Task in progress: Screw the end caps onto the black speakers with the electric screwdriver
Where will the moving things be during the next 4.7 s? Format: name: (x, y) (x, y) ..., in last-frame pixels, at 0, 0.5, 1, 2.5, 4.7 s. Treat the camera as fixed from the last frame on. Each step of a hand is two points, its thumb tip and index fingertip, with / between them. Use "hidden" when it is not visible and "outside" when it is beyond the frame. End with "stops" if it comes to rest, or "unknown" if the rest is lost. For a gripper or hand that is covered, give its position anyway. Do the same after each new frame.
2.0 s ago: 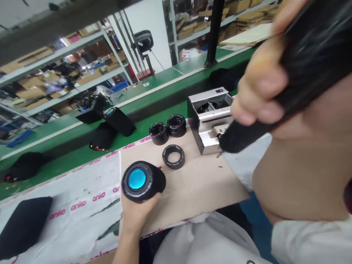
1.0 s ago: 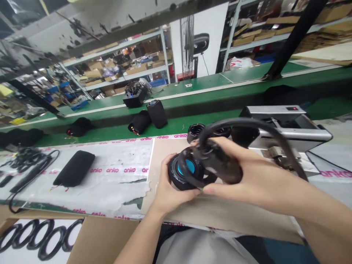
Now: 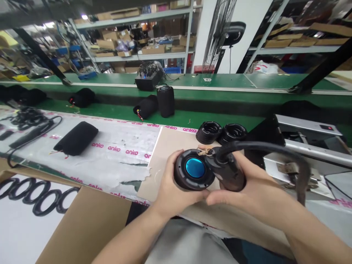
black electric screwdriver: (227, 169) (234, 159) (225, 167) hidden hidden
black cylindrical speaker: (194, 172) (194, 169) (192, 170) (232, 194) (257, 194)
black ring end cap: (195, 169) (195, 166) (194, 169) (219, 192) (244, 190)
left hand: (213, 199)/(182, 153) (196, 197)/(195, 148) (195, 199)/(194, 148) (241, 218)/(229, 168) (274, 222)/(259, 171)
right hand: (203, 191)/(202, 150) (203, 185)/(202, 145) (201, 182)/(205, 162) unknown

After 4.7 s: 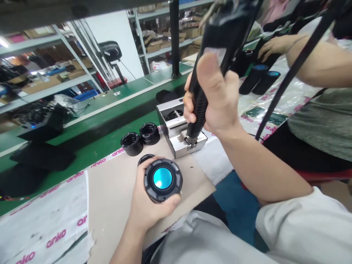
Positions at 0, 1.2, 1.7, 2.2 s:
black electric screwdriver: (215, 62) hidden hidden (245, 52)
left hand: (179, 191)/(158, 159) (178, 186)/(155, 157) (179, 184)/(164, 169) (177, 187)/(153, 160)

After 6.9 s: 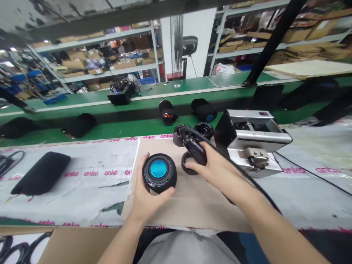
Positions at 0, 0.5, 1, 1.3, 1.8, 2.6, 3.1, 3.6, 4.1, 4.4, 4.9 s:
black electric screwdriver: (201, 153) (210, 162) (207, 185) (201, 185) (214, 181) (214, 187) (214, 186) (223, 190) (217, 187) (214, 187) (226, 183)
black cylindrical speaker: (159, 173) (162, 176) (161, 180) (164, 180) (177, 182) (183, 192) (185, 193) (182, 190) (184, 190) (185, 189) (188, 188)
black ring end cap: (190, 162) (192, 158) (185, 171) (185, 166) (196, 161) (195, 166) (195, 166) (191, 183) (187, 186) stops
left hand: (173, 184)/(147, 155) (169, 193)/(152, 157) (175, 200)/(156, 160) (187, 195)/(155, 166) (188, 208)/(166, 160) (182, 229)/(188, 168) (191, 230)/(188, 168) (193, 224)/(191, 164) (196, 224)/(176, 146) (197, 226)/(174, 147) (198, 226)/(179, 150)
right hand: (189, 160)/(196, 151) (189, 164)/(198, 151) (182, 182)/(190, 166) (182, 171)/(190, 163) (193, 169)/(200, 159) (196, 173)/(200, 167) (196, 171)/(199, 166) (199, 201)/(192, 168) (196, 204)/(194, 177) (195, 204)/(193, 167) (198, 203)/(198, 164)

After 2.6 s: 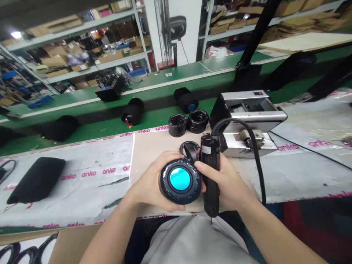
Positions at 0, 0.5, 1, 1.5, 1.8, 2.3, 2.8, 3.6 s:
black electric screwdriver: (211, 172) (210, 171) (219, 174) (214, 172) (210, 172) (222, 167) (217, 173) (216, 165)
black ring end cap: (190, 154) (191, 154) (187, 171) (184, 175) stops
left hand: (183, 215)/(184, 157) (191, 216)/(184, 157) (192, 210)/(187, 152) (196, 210)/(170, 136) (196, 211)/(169, 138) (197, 211)/(173, 140) (198, 212)/(175, 141) (197, 210)/(176, 140)
right hand: (192, 161)/(196, 155) (192, 159)/(196, 154) (196, 188)/(188, 156) (194, 190)/(190, 165) (193, 191)/(189, 156) (195, 190)/(194, 152) (188, 194)/(194, 154) (198, 188)/(195, 154)

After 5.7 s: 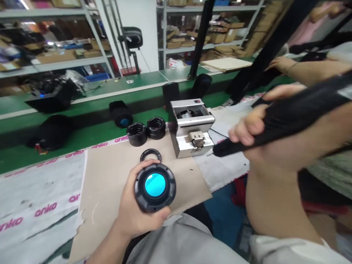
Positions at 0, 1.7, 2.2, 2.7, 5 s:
black electric screwdriver: (286, 117) (209, 69) (261, 82) (238, 104) (282, 79)
black cylindrical speaker: (155, 188) (180, 172) stops
black ring end cap: (155, 187) (178, 170) stops
left hand: (171, 201)/(153, 161) (196, 189)/(174, 150) (192, 187)/(173, 150) stops
right hand: outside/(257, 101) (179, 31)/(168, 79) unknown

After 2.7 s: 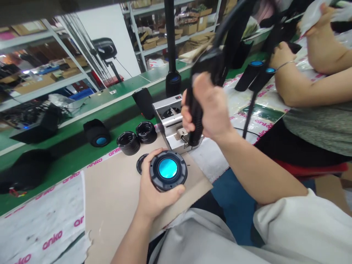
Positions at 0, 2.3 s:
black electric screwdriver: (201, 95) (223, 66)

